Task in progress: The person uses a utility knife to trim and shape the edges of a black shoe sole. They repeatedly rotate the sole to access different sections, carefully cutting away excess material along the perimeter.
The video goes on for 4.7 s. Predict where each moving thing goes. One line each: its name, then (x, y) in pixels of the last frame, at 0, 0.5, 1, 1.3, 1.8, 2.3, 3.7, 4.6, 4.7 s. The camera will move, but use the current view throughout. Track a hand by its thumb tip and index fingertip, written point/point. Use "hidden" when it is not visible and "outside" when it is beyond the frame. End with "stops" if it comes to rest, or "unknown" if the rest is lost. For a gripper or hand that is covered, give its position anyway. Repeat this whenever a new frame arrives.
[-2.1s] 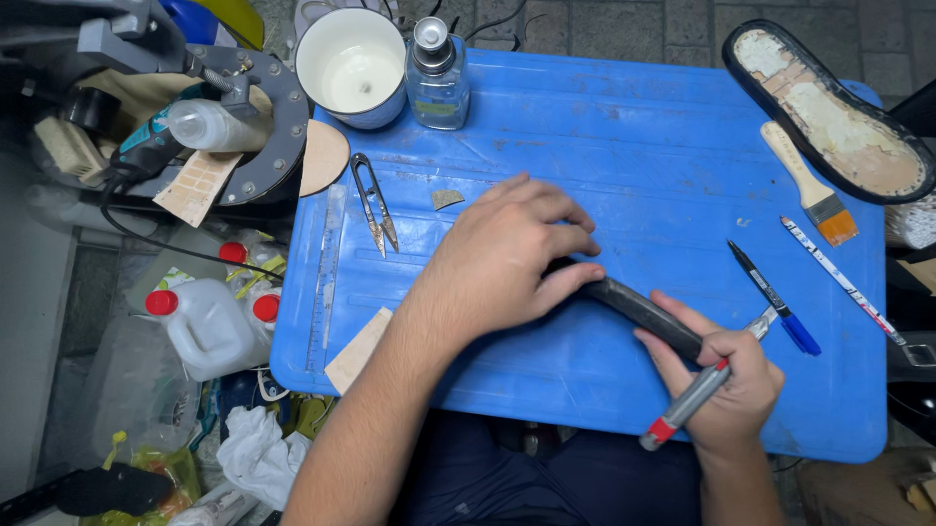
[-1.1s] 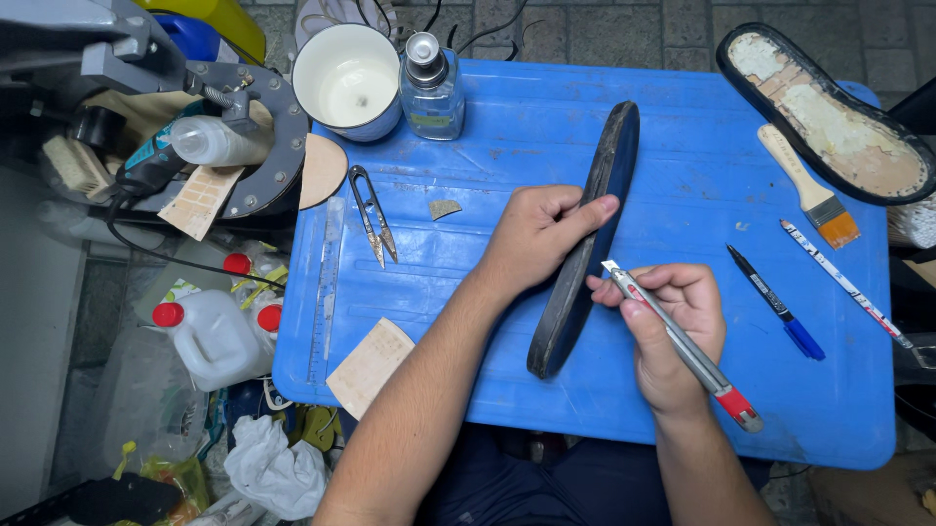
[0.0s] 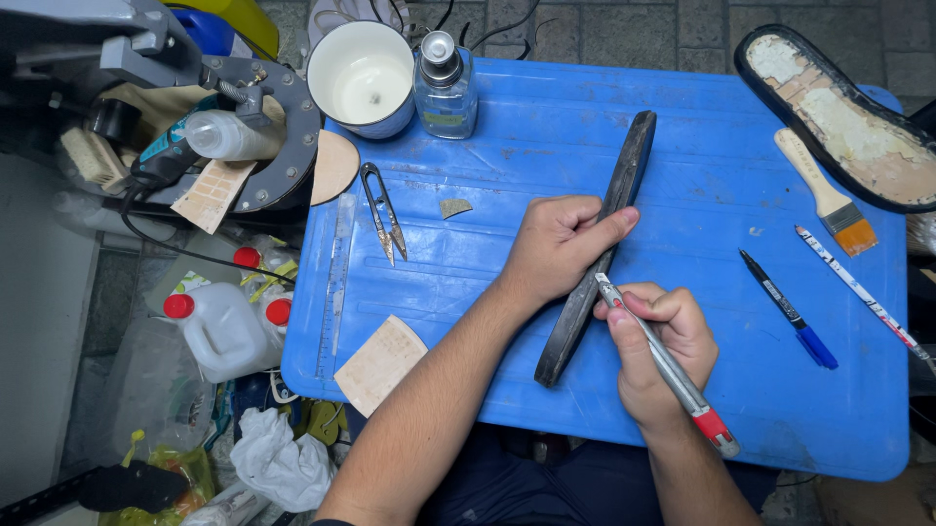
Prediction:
black shoe sole: (600, 248) (598, 250) (598, 249) (601, 249) (600, 264) (590, 261) (595, 269) stops
gray and red utility knife: (665, 364) (665, 376) (658, 398) (709, 382) (684, 347) (668, 344) (655, 377) (656, 369) (645, 372)
left hand: (630, 216)/(587, 251) (630, 215)/(586, 250) (630, 215)/(591, 250) (623, 213)/(584, 252) (623, 224)/(600, 266) (613, 222)/(588, 261) stops
right hand: (616, 310)/(630, 315) (615, 321)/(629, 328) (609, 346)/(620, 351) (667, 338)/(673, 334) (636, 301)/(650, 293) (620, 300)/(632, 295) (612, 313)/(630, 308) (606, 305)/(622, 303) (601, 310)/(615, 301)

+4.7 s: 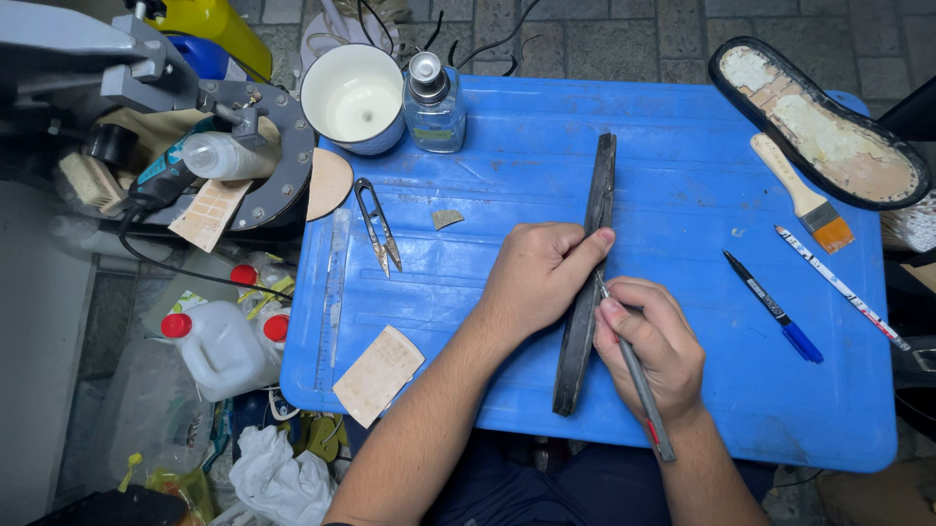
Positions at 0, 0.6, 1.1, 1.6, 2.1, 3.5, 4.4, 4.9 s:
black shoe sole: (589, 275) (616, 242) (603, 238) (594, 248) (598, 268) (606, 273) (607, 271) (614, 269)
gray and red utility knife: (638, 371) (662, 350) (636, 347) (691, 316) (652, 304) (673, 298) (670, 297) (682, 295)
left hand: (609, 230)/(580, 269) (596, 363)/(591, 237) (583, 360)/(578, 234) (581, 355)/(566, 243) (593, 310)/(569, 240) (595, 278)/(592, 256) (614, 278)/(587, 253) (525, 186)/(519, 198)
right hand: (593, 312)/(606, 303) (620, 295)/(633, 282) (604, 284)/(606, 280) (666, 256)/(680, 248) (584, 328)/(632, 276) (603, 319)/(643, 271) (604, 316)/(641, 269) (620, 307)/(652, 261)

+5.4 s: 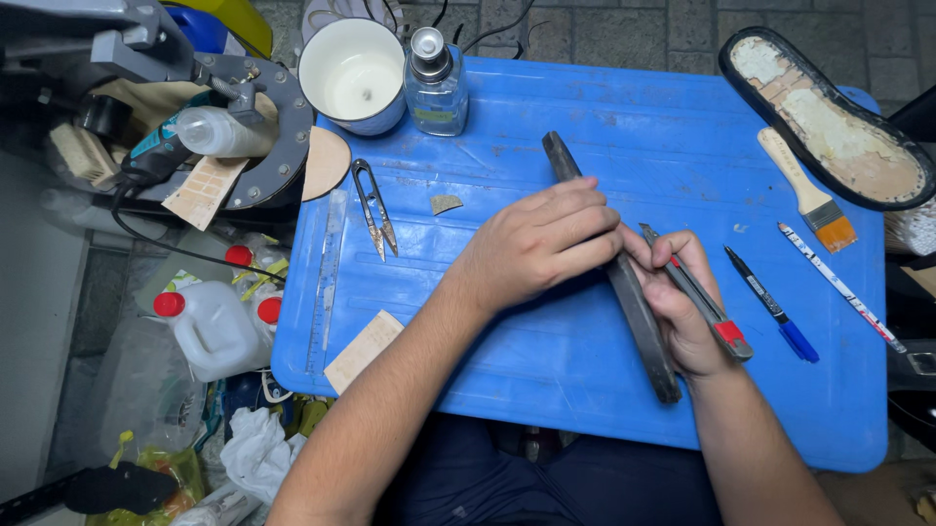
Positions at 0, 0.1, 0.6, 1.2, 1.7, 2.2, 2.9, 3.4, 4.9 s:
gray and red utility knife: (696, 292) (698, 293) (693, 334) (683, 342) (704, 348) (706, 363) (710, 391) (717, 420) (703, 360)
left hand: (598, 253)/(610, 238) (593, 261)/(601, 247) (577, 245)/(596, 225) (574, 270)/(596, 239) (575, 276)/(599, 244) stops
right hand: (648, 288)/(658, 258) (665, 275)/(662, 251) (627, 298)/(630, 275) (614, 303)/(612, 284) (628, 319)/(625, 305) (631, 330)/(633, 323) (636, 352)/(642, 345) (643, 375)/(648, 370) (629, 330)/(629, 325)

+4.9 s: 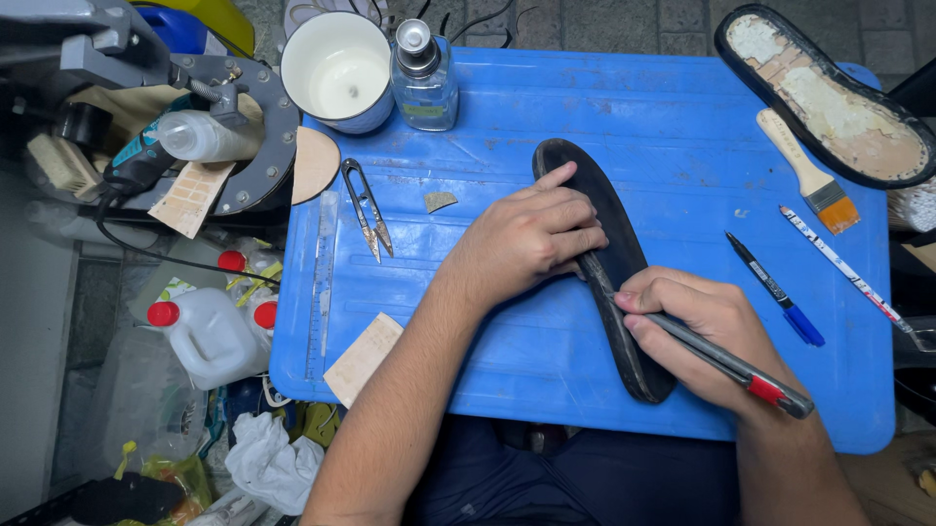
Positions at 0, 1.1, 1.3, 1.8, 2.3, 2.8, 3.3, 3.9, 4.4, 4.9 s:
black shoe sole: (608, 269) (603, 263) (608, 265) (593, 267) (585, 263) (595, 262) (591, 251) (593, 262) (597, 252) (588, 250)
gray and red utility knife: (711, 352) (696, 399) (719, 370) (717, 370) (693, 364) (720, 340) (700, 337) (716, 321) (699, 332) (708, 320)
left hand: (582, 266)/(602, 238) (549, 255)/(583, 207) (561, 251)/(580, 237) (591, 291)/(612, 259) (589, 290)/(604, 268) (604, 278)/(611, 262) (632, 300)/(645, 269) (637, 285)/(633, 282) (593, 260)/(600, 243) (584, 258)/(577, 264)
right hand: (634, 323)/(635, 318) (641, 357)/(642, 343) (652, 337)/(656, 318) (639, 321)/(689, 322) (625, 314)/(679, 322) (638, 297)/(696, 303) (637, 297)/(695, 298) (637, 294)/(700, 286) (630, 291)/(696, 294) (631, 291)/(697, 282)

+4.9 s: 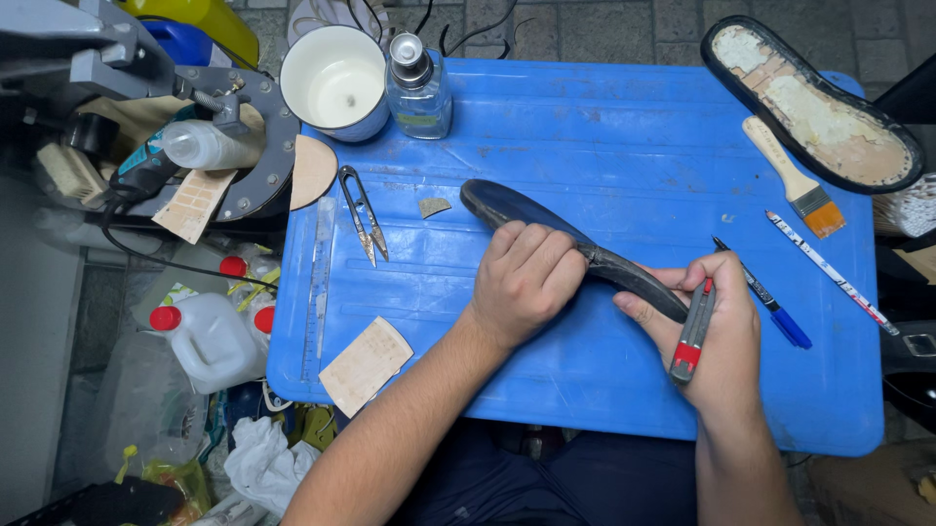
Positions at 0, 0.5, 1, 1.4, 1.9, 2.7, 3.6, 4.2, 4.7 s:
black shoe sole: (581, 253) (606, 274) (630, 255) (613, 274) (597, 280) (598, 277) (600, 284) (598, 278) (594, 267)
gray and red utility knife: (698, 321) (671, 332) (675, 306) (696, 271) (688, 276) (691, 269) (688, 273) (696, 252) (650, 251)
left hand: (576, 260)/(569, 266) (574, 283)/(566, 282) (621, 303)/(606, 241) (600, 311)/(600, 260) (608, 267)/(594, 273) (628, 273)/(625, 253) (613, 256)/(610, 257) (550, 264)/(562, 252) (567, 266)/(559, 267)
right hand: (623, 293)/(687, 284) (598, 314)/(676, 285) (622, 286)/(678, 274) (648, 261)/(704, 246) (635, 267)/(701, 251) (647, 267)/(699, 245) (635, 268)/(697, 246) (653, 248)/(706, 231) (602, 248)/(677, 233)

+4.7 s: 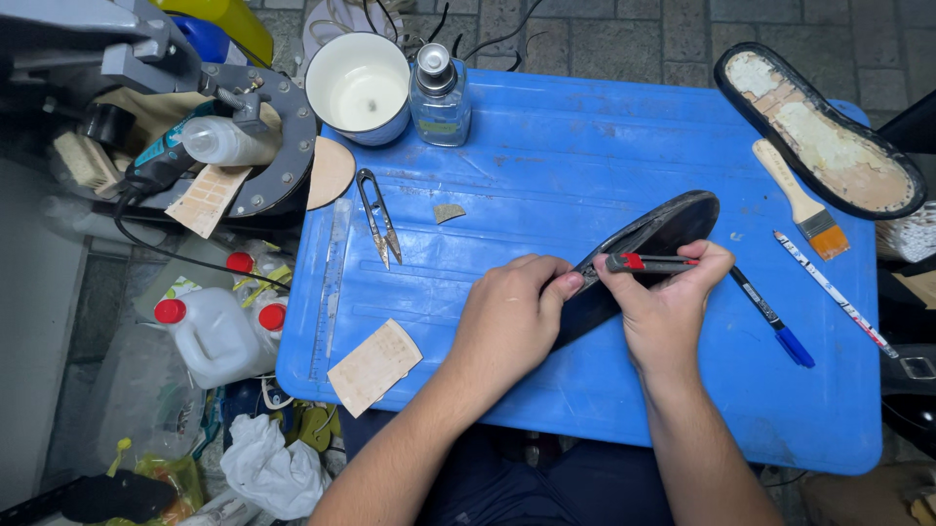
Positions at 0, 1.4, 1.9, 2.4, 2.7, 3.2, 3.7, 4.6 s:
black shoe sole: (600, 279) (609, 230) (598, 239) stops
gray and red utility knife: (652, 264) (716, 350) (676, 352) (650, 371) (646, 375) (648, 378) (651, 386) (644, 400)
left hand: (575, 277)/(566, 278) (630, 210)/(629, 215) (598, 211)/(621, 235) (602, 210)/(614, 237) (603, 207)/(609, 236) (613, 205)/(609, 235) stops
right hand: (606, 261)/(679, 248) (682, 308)/(663, 286) (627, 307)/(633, 296) (609, 315)/(614, 311) (604, 319)/(609, 317) (609, 326)/(616, 324) (613, 330)/(618, 333) (607, 345)/(615, 352)

